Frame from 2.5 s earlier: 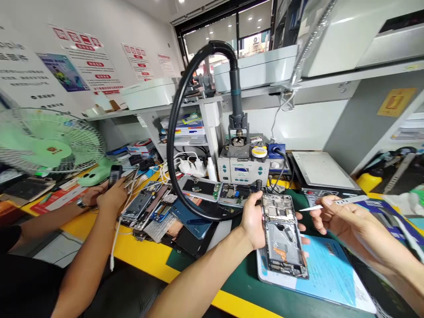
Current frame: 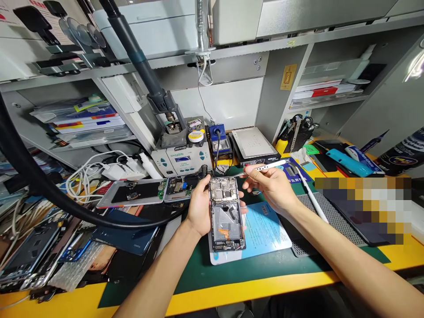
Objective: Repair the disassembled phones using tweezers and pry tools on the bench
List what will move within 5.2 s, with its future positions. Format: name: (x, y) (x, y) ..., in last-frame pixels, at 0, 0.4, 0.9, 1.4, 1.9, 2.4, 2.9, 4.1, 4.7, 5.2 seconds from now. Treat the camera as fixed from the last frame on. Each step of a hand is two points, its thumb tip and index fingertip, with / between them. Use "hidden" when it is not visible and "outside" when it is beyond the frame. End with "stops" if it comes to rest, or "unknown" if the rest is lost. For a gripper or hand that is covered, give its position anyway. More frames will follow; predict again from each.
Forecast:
metal tweezers: (261, 168) (261, 169) (257, 171) (255, 172) (254, 172) (254, 172) (254, 172) stops
left hand: (211, 177)/(240, 189) (214, 178)/(242, 187) (213, 178)/(239, 184) (215, 177)/(240, 187) (214, 177)/(237, 182) (215, 177)/(239, 187) (215, 178)/(240, 188) (216, 178)/(237, 180) stops
right hand: (246, 169)/(244, 174) (244, 170)/(241, 176) (241, 172)/(240, 178) (239, 173)/(238, 180) (239, 172)/(238, 180) (239, 172)/(239, 183) (238, 172)/(236, 178) (237, 178)/(234, 182) (240, 176)/(240, 185) (242, 176)/(243, 187)

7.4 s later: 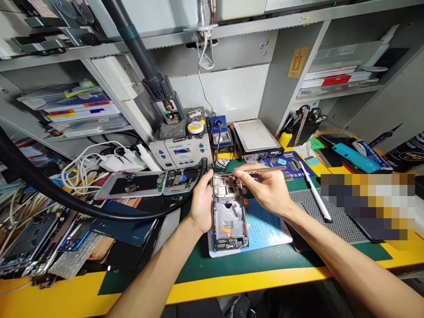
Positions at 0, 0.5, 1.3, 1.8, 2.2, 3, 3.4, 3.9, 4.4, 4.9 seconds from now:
right hand: (238, 173)/(234, 176) (239, 172)/(236, 177) (243, 169)/(243, 179) (243, 170)/(243, 179) (242, 171)/(242, 179) (240, 173)/(236, 178) (239, 173)/(235, 178) (237, 173)/(235, 179) (240, 172)/(236, 177) (241, 171)/(239, 175)

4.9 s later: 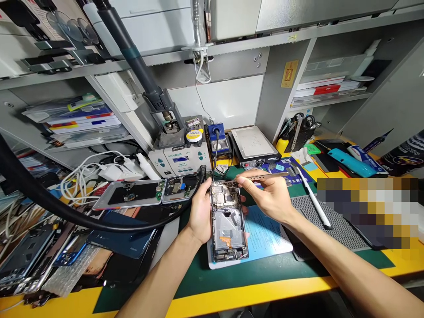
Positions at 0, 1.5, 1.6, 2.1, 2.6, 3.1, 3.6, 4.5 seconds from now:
stripped phone frame with orange flex cable: (228, 221) (222, 240) (219, 242) (205, 247) (207, 209) (221, 224) (225, 217) (223, 213)
metal tweezers: (257, 179) (288, 183) (289, 186) (287, 188) (291, 193) (297, 205) stops
left hand: (214, 179)/(237, 182) (205, 188)/(242, 198) (198, 192)/(239, 196) (182, 256)/(228, 200) (177, 173)/(214, 174) (199, 186)/(226, 179) (232, 209)/(245, 202) (229, 202)/(241, 197)
right hand: (239, 179)/(237, 183) (297, 194)/(291, 188) (298, 196)/(290, 189) (302, 202)/(294, 189) (292, 197)/(290, 192) (231, 241)/(234, 243) (237, 244)/(238, 249) (233, 235)/(231, 238)

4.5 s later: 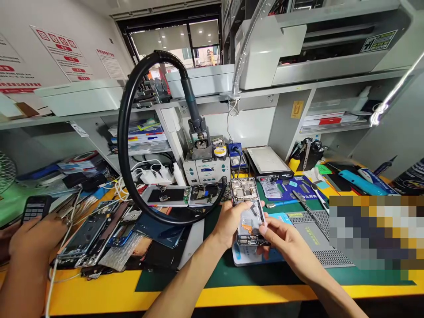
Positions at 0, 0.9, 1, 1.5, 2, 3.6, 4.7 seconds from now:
stripped phone frame with orange flex cable: (248, 211) (250, 211) (250, 212) (243, 208) (245, 211) (117, 214) (113, 226)
metal tweezers: (310, 213) (310, 213) (310, 213) (310, 213) (308, 204) (309, 211) (310, 209)
left hand: (254, 202)/(262, 200) (255, 202)/(262, 200) (255, 202)/(262, 200) (250, 200)/(255, 198) (248, 204)/(257, 201) (123, 209)/(118, 206) unknown
right hand: (259, 226)/(255, 233) (258, 223)/(258, 234) (258, 222)/(258, 233) (289, 216)/(278, 216) (317, 215)/(316, 216) (311, 218)/(308, 213) (313, 218)/(308, 216)

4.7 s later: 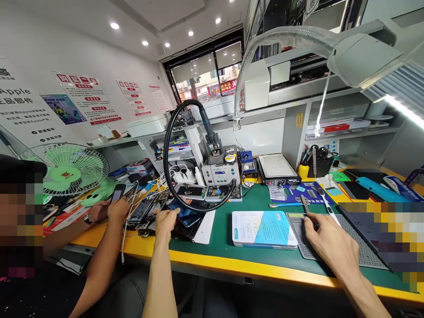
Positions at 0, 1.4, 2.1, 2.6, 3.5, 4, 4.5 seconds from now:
glossy blue phone back cover: hidden (238, 233) (238, 235) (222, 234) (201, 236) (212, 216) (179, 223)
opened phone body with black battery: hidden (240, 238) (238, 239) (224, 237) (207, 239) (183, 240) (146, 257)
right hand: (308, 217)/(308, 217) (242, 255)/(249, 232) (243, 260)/(248, 235) (230, 254)/(234, 229) (209, 248)/(216, 225) (219, 219)/(221, 216) (196, 229)/(188, 221)

